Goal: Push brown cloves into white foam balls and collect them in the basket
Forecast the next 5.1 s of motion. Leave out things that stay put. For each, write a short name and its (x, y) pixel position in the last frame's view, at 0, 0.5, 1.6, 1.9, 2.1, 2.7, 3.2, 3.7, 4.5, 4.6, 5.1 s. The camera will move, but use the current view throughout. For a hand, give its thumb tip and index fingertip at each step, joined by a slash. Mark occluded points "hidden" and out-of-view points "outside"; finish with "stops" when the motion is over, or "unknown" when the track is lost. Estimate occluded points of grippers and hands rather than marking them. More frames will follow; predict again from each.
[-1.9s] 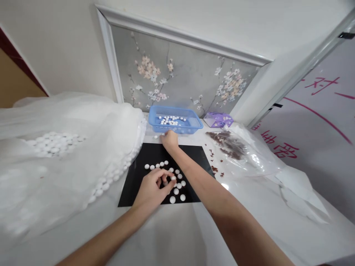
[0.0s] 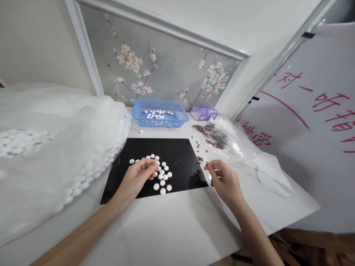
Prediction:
white foam ball: (157, 163) (157, 164) (161, 166) (160, 166) (161, 166) (160, 167) (151, 168) hidden hidden hidden hidden
white foam ball: hidden hidden hidden hidden hidden hidden hidden hidden (146, 158) (148, 158) (158, 165)
brown clove: (206, 166) (176, 163) (163, 164) hidden hidden hidden hidden hidden hidden hidden hidden
left hand: (159, 163)/(159, 163) (159, 164)/(159, 163) (164, 166)/(165, 168) (162, 166)/(163, 169) (161, 166)/(162, 169) (161, 166)/(161, 169) (153, 167)/(149, 168) (154, 168)/(149, 161) (145, 155)/(151, 164) (147, 156)/(152, 163) (161, 167)/(159, 163)
right hand: (208, 166)/(208, 169) (179, 165)/(180, 165) (168, 164)/(164, 166) (166, 167)/(163, 166) (162, 172)/(162, 165) (161, 170)/(161, 167) (160, 145)/(159, 147) (138, 133)/(140, 134) (181, 154)/(178, 154) (177, 159)/(174, 158) (172, 156)/(170, 157)

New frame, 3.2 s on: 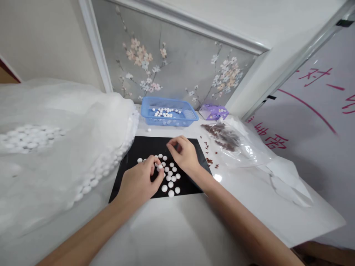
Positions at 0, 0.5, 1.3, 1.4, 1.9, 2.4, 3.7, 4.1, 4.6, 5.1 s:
white foam ball: hidden hidden (155, 157) (157, 158) (167, 165) (168, 164) (165, 164) (165, 164) (169, 157) hidden
brown clove: hidden hidden hidden hidden (179, 155) (171, 162) (168, 165) hidden hidden hidden
left hand: (162, 167)/(158, 167) (164, 169)/(157, 160) (154, 155)/(160, 163) (156, 156)/(160, 162) (170, 167)/(168, 162) (170, 167)/(171, 162) (167, 165)/(167, 164) (167, 166)/(166, 164) (165, 161)/(165, 161) (164, 160)/(163, 165)
right hand: (169, 144)/(168, 146) (147, 131)/(148, 131) (191, 155)/(188, 154) (186, 159)/(183, 158) (182, 156)/(179, 157) (175, 163)/(172, 164) (169, 170)/(167, 165) (169, 170)/(165, 165) (177, 162)/(173, 159) (175, 163)/(173, 164)

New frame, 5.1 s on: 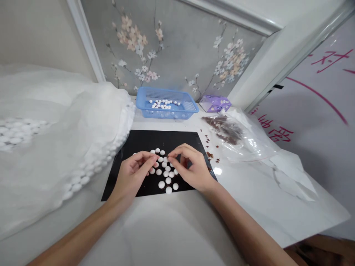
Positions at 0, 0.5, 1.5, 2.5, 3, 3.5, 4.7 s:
bunch of clove-studded foam balls: (166, 171) (166, 171) (166, 171) (166, 171) (163, 168) (162, 166) (158, 168)
left hand: (159, 156)/(159, 161) (141, 147)/(143, 144) (150, 151)/(151, 148) (153, 153)/(155, 151) (153, 152)/(155, 145) (159, 157)/(158, 145) (158, 156)/(159, 145)
right hand: (171, 159)/(169, 160) (171, 190)/(170, 142) (176, 148)/(168, 144) (185, 161)/(181, 140) (168, 161)/(167, 141) (160, 195)/(158, 147) (148, 175)/(152, 151)

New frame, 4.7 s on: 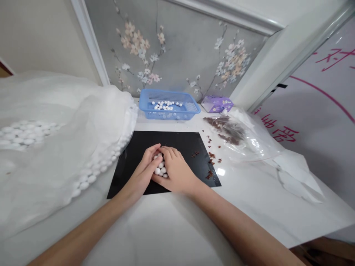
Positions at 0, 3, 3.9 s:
bunch of clove-studded foam balls: (160, 167) (156, 91) (169, 96)
left hand: (160, 155)/(161, 145) (152, 71)/(151, 75) (156, 136)/(161, 139)
right hand: (151, 174)/(155, 151) (174, 67)/(172, 70) (170, 183)/(176, 189)

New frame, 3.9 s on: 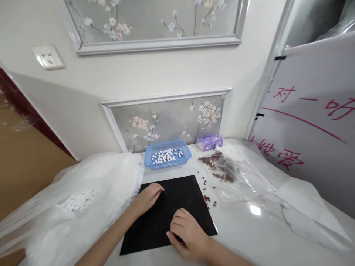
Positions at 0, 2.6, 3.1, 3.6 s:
right hand: (170, 235)/(174, 240) (175, 226)/(180, 234) stops

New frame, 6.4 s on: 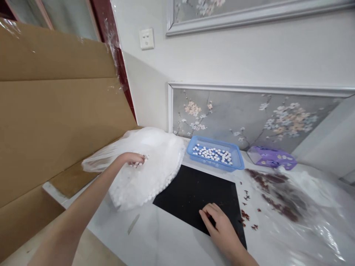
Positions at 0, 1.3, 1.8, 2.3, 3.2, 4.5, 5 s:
handful of plain white foam balls: (136, 162) hidden (141, 168) (141, 165) (140, 160) (202, 165) (209, 180)
large plastic bag of foam balls: (145, 166) (143, 171) (139, 171) stops
left hand: (148, 153)/(148, 153) (156, 161)/(161, 164) (147, 157)/(153, 158) unknown
right hand: (202, 211)/(206, 223) (165, 178)/(166, 173) (172, 177)/(168, 174) (174, 178)/(170, 174) (175, 178)/(169, 175) (229, 177)/(219, 172) (207, 182)/(206, 172)

